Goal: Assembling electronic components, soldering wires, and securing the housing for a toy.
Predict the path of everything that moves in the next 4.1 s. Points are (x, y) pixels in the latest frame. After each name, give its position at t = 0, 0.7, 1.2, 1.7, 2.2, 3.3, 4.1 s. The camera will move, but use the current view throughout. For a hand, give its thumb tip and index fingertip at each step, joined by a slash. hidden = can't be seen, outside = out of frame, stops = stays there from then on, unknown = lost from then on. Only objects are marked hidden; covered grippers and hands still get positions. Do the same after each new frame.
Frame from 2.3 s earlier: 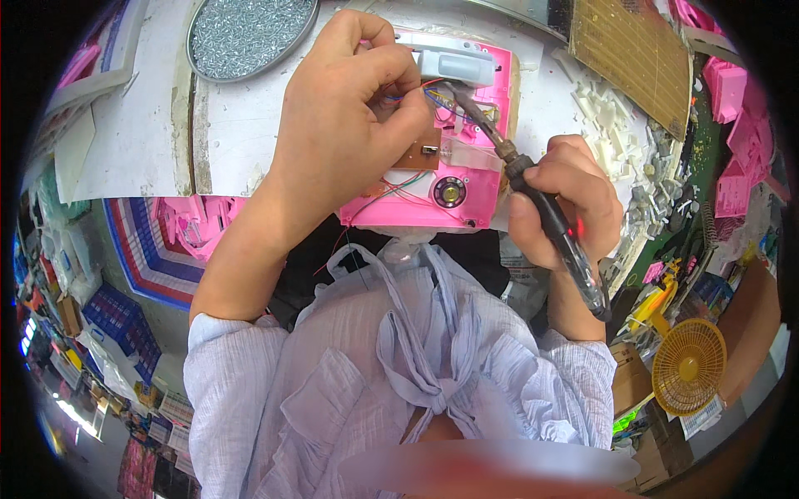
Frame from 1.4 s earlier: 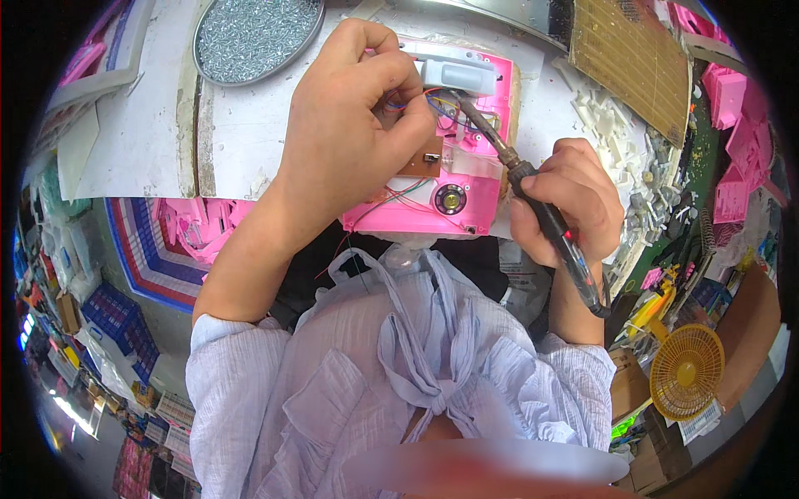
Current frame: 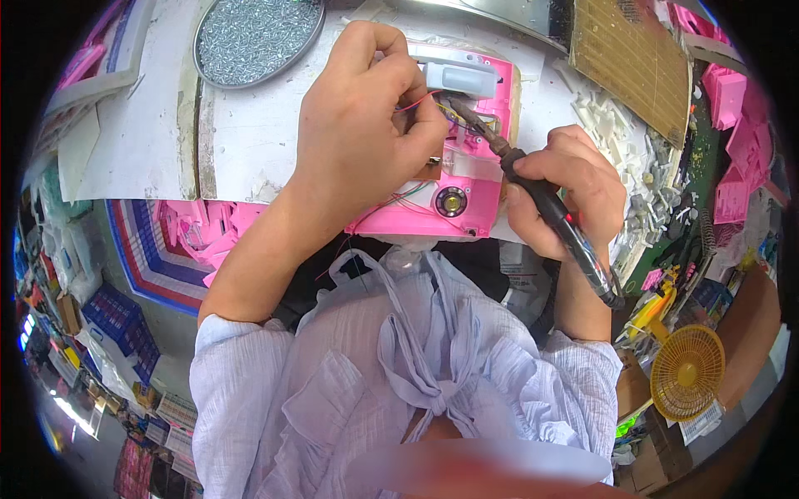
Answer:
black soldering iron: (531, 183) (539, 187) (574, 194) (604, 205) (520, 132) (547, 248) (559, 256)
left hand: (415, 100)/(408, 97) (421, 103)/(409, 98) (412, 98)/(410, 88) (467, 161)/(472, 150) (452, 154)/(454, 144) (435, 178)/(448, 167) (434, 182)/(448, 175)
right hand: (512, 176)/(523, 163) (521, 186)/(543, 170) (557, 198)/(586, 179) (579, 203)/(614, 184) (484, 157)/(515, 104) (527, 250)/(529, 231) (546, 262)/(550, 238)

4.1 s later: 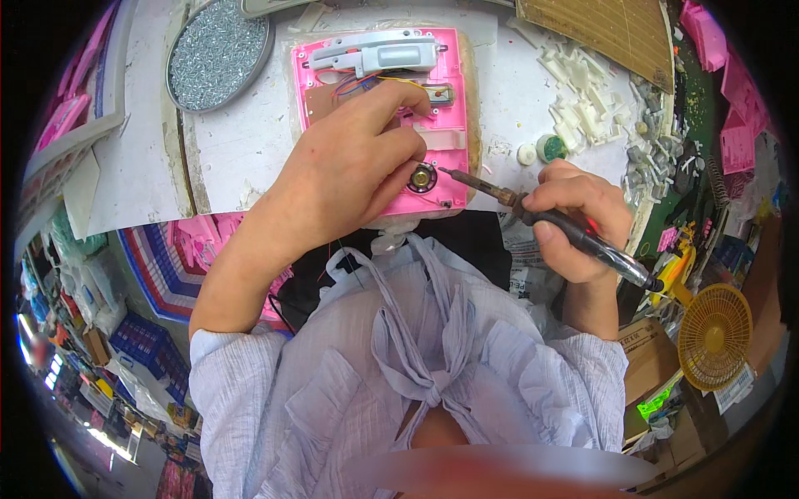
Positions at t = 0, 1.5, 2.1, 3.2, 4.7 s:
black soldering iron: (544, 217) (685, 243) hidden hidden hidden
left hand: (404, 162)/(413, 152) (390, 161)/(396, 148) (381, 163)/(388, 146) (391, 129)/(416, 89) (402, 121)/(414, 99)
right hand: (532, 226)/(531, 199) (693, 243)/(697, 226) (719, 218)/(712, 211) (438, 98)/(471, 98) (452, 103)/(463, 100)

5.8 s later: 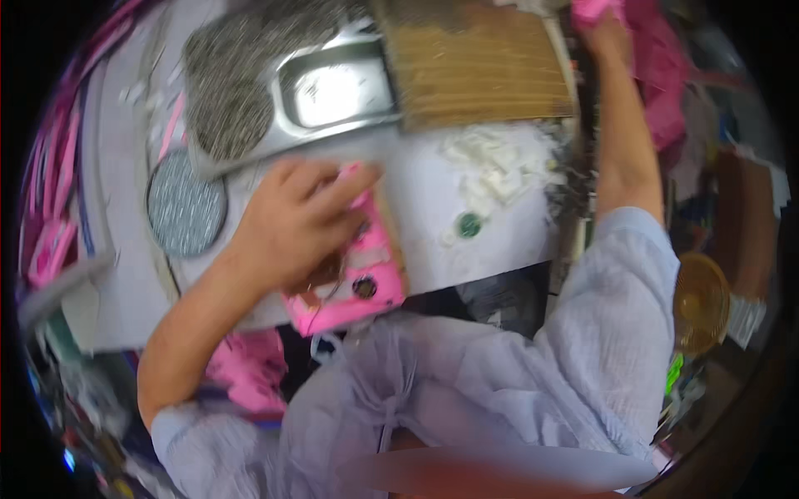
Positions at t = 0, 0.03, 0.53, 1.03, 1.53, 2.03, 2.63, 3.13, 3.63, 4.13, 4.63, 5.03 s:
pink plastic back cover: (597, 10) (597, 9) (696, 86) (285, 235) (334, 247) (327, 252) stops
left hand: (334, 239)/(354, 218) (338, 231)/(360, 210) (343, 203)/(361, 165) (249, 262)/(278, 221) (324, 277)/(261, 218) (315, 289)/(265, 244) (191, 207)/(180, 201) (183, 197)/(177, 202) (258, 230)/(253, 231) (273, 223)/(256, 228) (183, 217)/(178, 215) (235, 247)/(229, 250)
right hand: (590, 22)/(609, 18) (588, 20)/(606, 15) (711, 116)/(715, 115) (421, 240)/(425, 158) (403, 266)/(403, 212) (384, 275)/(362, 226) (389, 266)/(384, 230) (203, 177)/(213, 166) (292, 136)/(299, 124) (357, 161)/(356, 149) (190, 174)/(195, 163) (187, 166)/(192, 159)

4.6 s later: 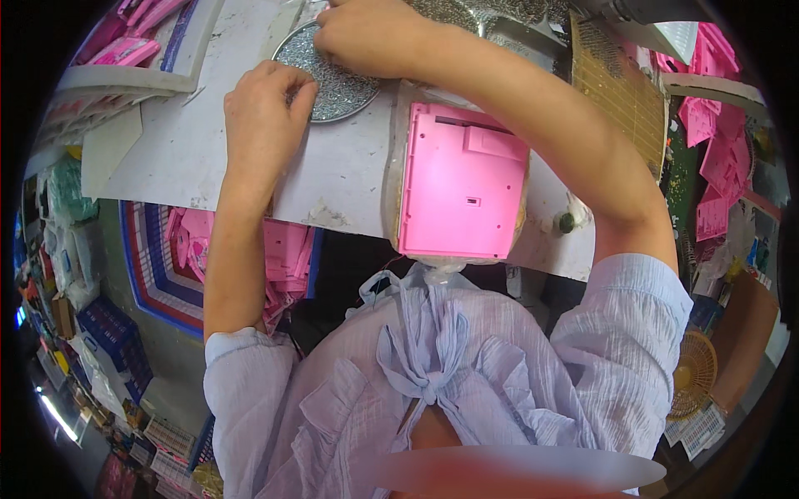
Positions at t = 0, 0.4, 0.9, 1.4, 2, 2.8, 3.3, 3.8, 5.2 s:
left hand: (309, 84)/(302, 80) (386, 130)/(375, 129) (494, 188)/(495, 182) (450, 196)/(456, 177) (494, 184)/(497, 179) (430, 164)/(405, 171) (363, 159)/(354, 157) (459, 209)/(457, 204) (480, 237)/(490, 226)
right hand: (337, 50)/(343, 45) (332, 43)/(336, 41) (439, 34)/(438, 36) (509, 224)/(519, 213) (517, 232)/(528, 224) (460, 139)/(472, 128) (379, 63)/(388, 58) (515, 202)/(517, 190) (557, 202)/(560, 180)

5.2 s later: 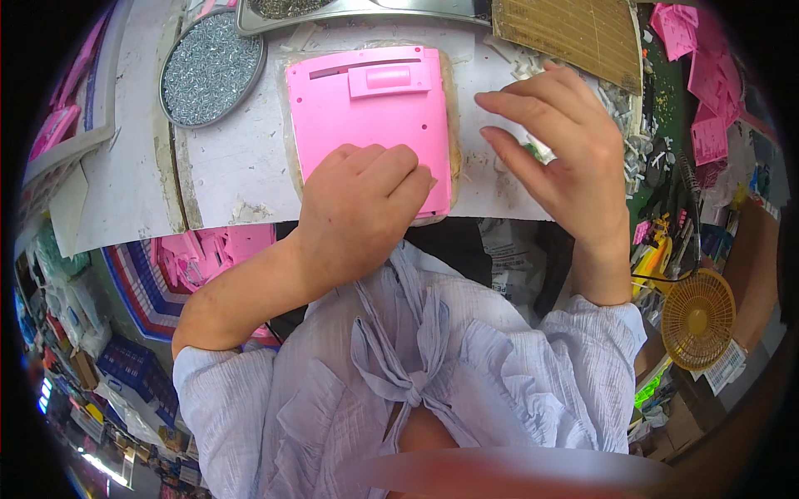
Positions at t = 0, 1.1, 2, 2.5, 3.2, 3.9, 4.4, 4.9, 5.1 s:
gray electric screwdriver: hidden outside (686, 400) (668, 306) (614, 323) (592, 182) (575, 0) (603, 180) (532, 207)
left hand: (415, 196)/(421, 180) (204, 73)/(194, 76) (394, 203)/(375, 194) (358, 182)/(333, 184) (379, 175)/(366, 171) (381, 181)/(366, 181) (384, 187)/(371, 185) (373, 178)/(363, 168) (364, 179)/(350, 168)

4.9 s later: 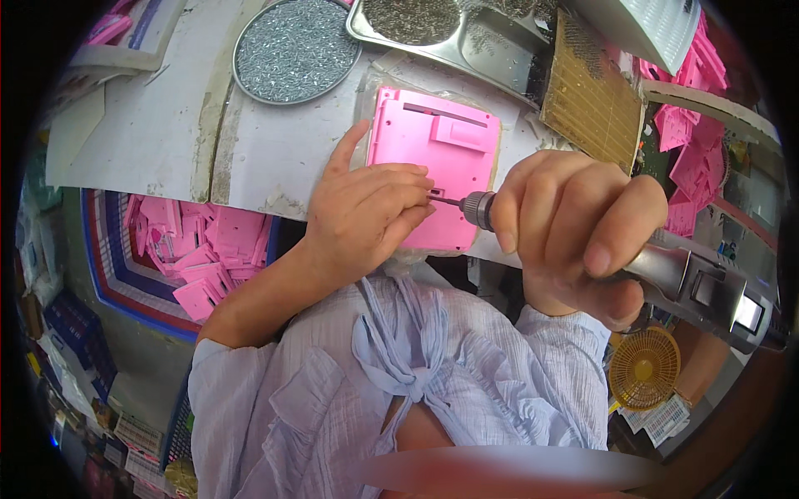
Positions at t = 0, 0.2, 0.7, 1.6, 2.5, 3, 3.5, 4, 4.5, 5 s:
gray electric screwdriver: (637, 264) (626, 270) (577, 67) (520, 78) (521, 269) (464, 293) (476, 371) (482, 345) (574, 344) (651, 232)
left hand: (421, 208)/(423, 198) (413, 207)/(412, 196) (391, 195)/(371, 198) (397, 206)/(388, 201) (299, 60)/(291, 55) (326, 108)/(318, 98) (373, 226)/(369, 220) (369, 249)/(394, 207) (370, 233)/(399, 203) (422, 203)/(442, 175)
right hand: (632, 353)/(597, 275) (612, 356)/(573, 279) (538, 40)/(488, 34) (408, 105)/(414, 87) (394, 296)/(405, 235) (341, 272)/(365, 248) (458, 429)/(425, 325) (398, 359)/(405, 304) (499, 352)/(495, 295) (604, 203)/(589, 174)

